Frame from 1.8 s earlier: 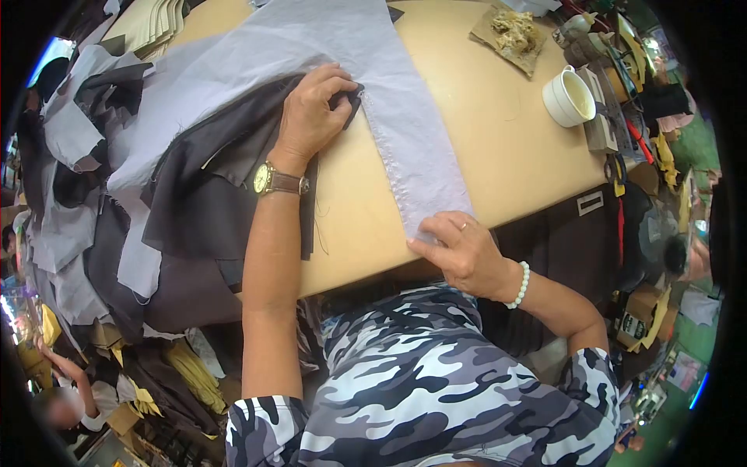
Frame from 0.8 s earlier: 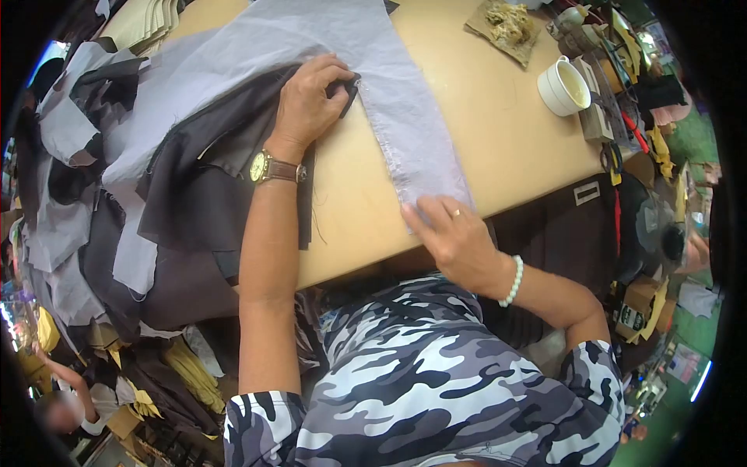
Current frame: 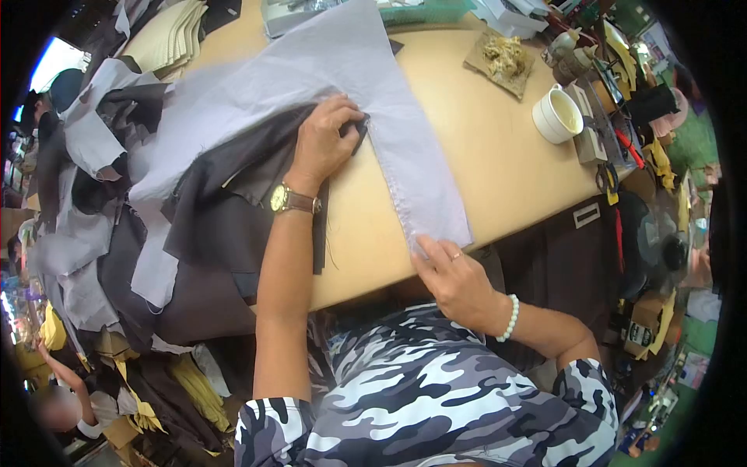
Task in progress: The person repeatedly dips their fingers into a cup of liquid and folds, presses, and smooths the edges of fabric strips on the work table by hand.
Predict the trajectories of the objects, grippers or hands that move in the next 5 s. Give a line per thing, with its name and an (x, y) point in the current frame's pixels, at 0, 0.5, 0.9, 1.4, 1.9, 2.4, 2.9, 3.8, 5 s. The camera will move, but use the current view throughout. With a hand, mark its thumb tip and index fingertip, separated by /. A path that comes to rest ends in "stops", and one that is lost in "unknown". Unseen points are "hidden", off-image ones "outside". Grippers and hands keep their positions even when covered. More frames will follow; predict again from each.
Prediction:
dark fabric panel with lavender lining: (289, 126) (279, 122) (243, 125) (222, 136) (219, 118) hidden (63, 233) (61, 214) (61, 214)
left hand: (351, 125)/(357, 117) (254, 113)/(249, 96) (265, 82)/(251, 87) (168, 94)/(169, 97) (147, 92)/(136, 93) unknown
right hand: (436, 278)/(417, 254) (510, 193)/(505, 157) (497, 183)/(503, 151) (495, 179)/(508, 148) (494, 179)/(510, 146) (495, 176)/(513, 147) (493, 174)/(513, 143) (379, 203)/(398, 156) (380, 205)/(397, 157)

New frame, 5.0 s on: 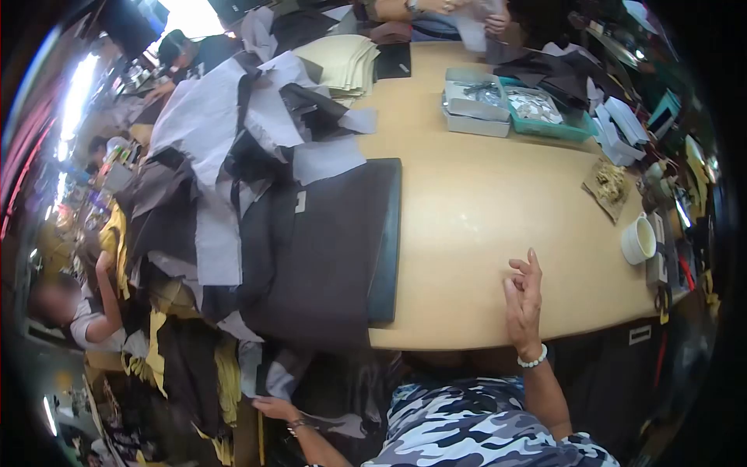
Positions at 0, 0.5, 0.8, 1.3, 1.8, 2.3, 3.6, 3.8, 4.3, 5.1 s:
dark fabric panel with lavender lining: (284, 376) (242, 133) (466, 188) (504, 191) (508, 207) (499, 218) (499, 215) (505, 217) (503, 213) (464, 211)
left hand: (256, 395)/(257, 395) (223, 183)/(189, 159) (491, 206)/(477, 185) (494, 265)/(507, 223) (530, 235)/(544, 202) (524, 239)/(498, 193) (550, 232)/(543, 234) (539, 222)/(536, 218) (530, 235)/(562, 217) (405, 174)/(363, 154)
right hand: (511, 283)/(532, 250) (540, 280)/(562, 250) (590, 273)/(613, 254) (590, 222)/(602, 183) (615, 214)/(625, 182) (598, 282)/(612, 254) (608, 278)/(633, 261) (602, 234)/(628, 211) (615, 219)/(633, 193) (598, 214)/(607, 195)

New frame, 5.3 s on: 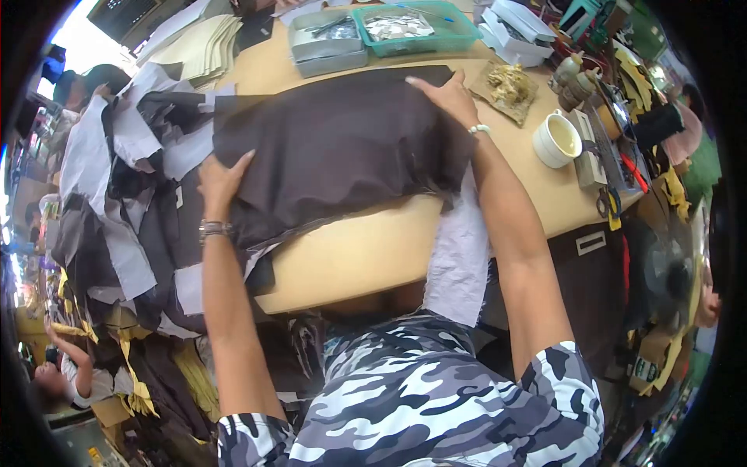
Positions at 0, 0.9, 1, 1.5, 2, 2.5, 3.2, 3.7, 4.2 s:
dark fabric panel with lavender lining: (338, 149) (340, 78) (336, 82) (332, 87) (324, 90) stops
left hand: (250, 154)/(215, 159) (353, 84)/(355, 68) (438, 136)/(454, 124) (438, 153)/(427, 120) (437, 155)/(428, 122) (439, 159)/(428, 123) (488, 111)/(485, 66) (479, 113)/(482, 66) (482, 117)/(484, 65)
right hand: (416, 85)/(462, 68) (438, 121)/(483, 82) (439, 162)/(482, 120) (499, 88)/(524, 67) (507, 107)/(512, 80) (506, 86)/(522, 73) (489, 102)/(502, 77) (484, 116)/(496, 92) (510, 104)/(506, 94)

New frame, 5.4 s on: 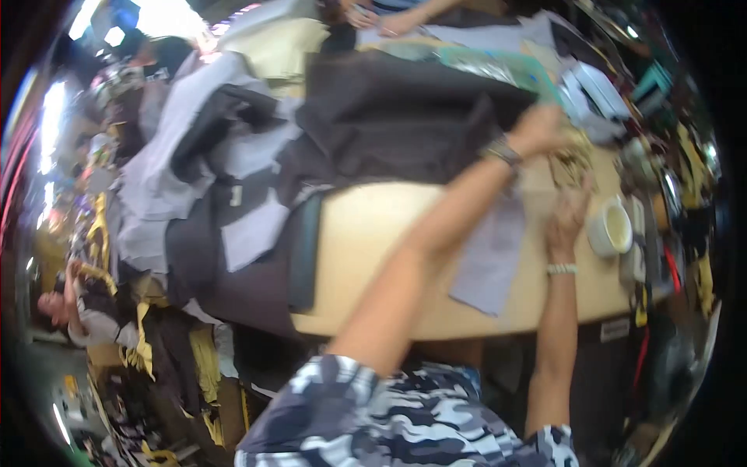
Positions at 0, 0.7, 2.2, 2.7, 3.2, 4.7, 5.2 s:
left hand: (569, 147)/(558, 117) (462, 234)/(445, 236) (498, 177)/(481, 171) (502, 199)/(504, 191) (474, 168)/(488, 160) (491, 172)/(491, 152) (484, 170)/(486, 156)
right hand: (566, 189)/(586, 171) (493, 275)/(540, 243) (529, 219)/(551, 176) (507, 216)/(545, 179) (498, 259)/(492, 218) (582, 229)/(565, 215) (508, 210)/(492, 197)

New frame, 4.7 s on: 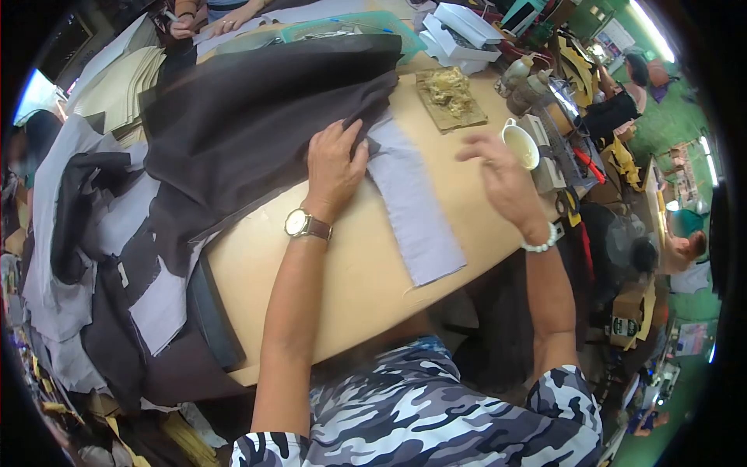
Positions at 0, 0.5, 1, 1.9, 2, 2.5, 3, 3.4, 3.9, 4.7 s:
right hand: (486, 166)/(461, 159) (395, 175)/(373, 167) (388, 179)/(376, 172) (537, 164)/(528, 149) (537, 164)/(528, 150) (529, 172)/(514, 165) (398, 171)/(372, 171) (423, 220)/(400, 225) (412, 218)/(391, 219) (474, 219)/(449, 205)

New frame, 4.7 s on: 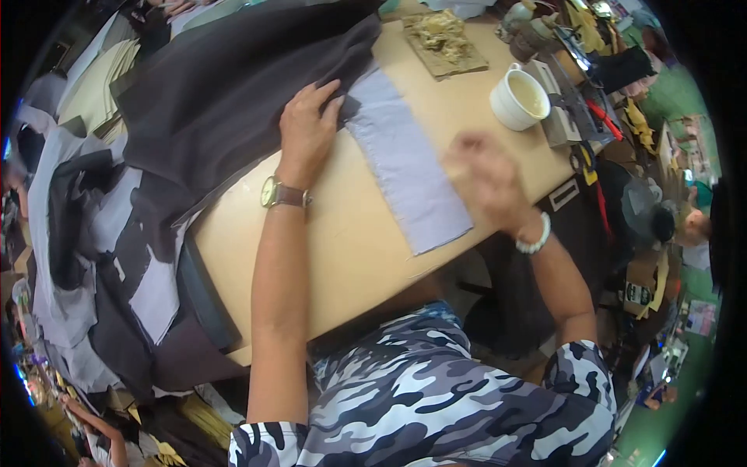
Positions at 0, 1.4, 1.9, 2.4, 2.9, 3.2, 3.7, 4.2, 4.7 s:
dark fabric panel with lavender lining: (236, 99) (238, 103) (237, 99) (238, 100) (238, 98) (243, 92) (245, 96) (273, 90) (277, 109)
left hand: (340, 98)/(335, 78) (342, 98)/(335, 80) (341, 99)/(336, 81) (339, 100)/(335, 82) (337, 100)/(332, 83) (342, 99)/(337, 81) (341, 99)/(335, 84) (369, 76)/(355, 67) (284, 149)/(235, 114)
right hand: (478, 173)/(448, 158) (405, 159)/(373, 159) (421, 194)/(392, 196) (443, 256)/(417, 253) (441, 263)/(424, 253) (426, 235)/(408, 217) (460, 214)/(445, 192) (496, 173)/(513, 135) (434, 186)/(451, 137)

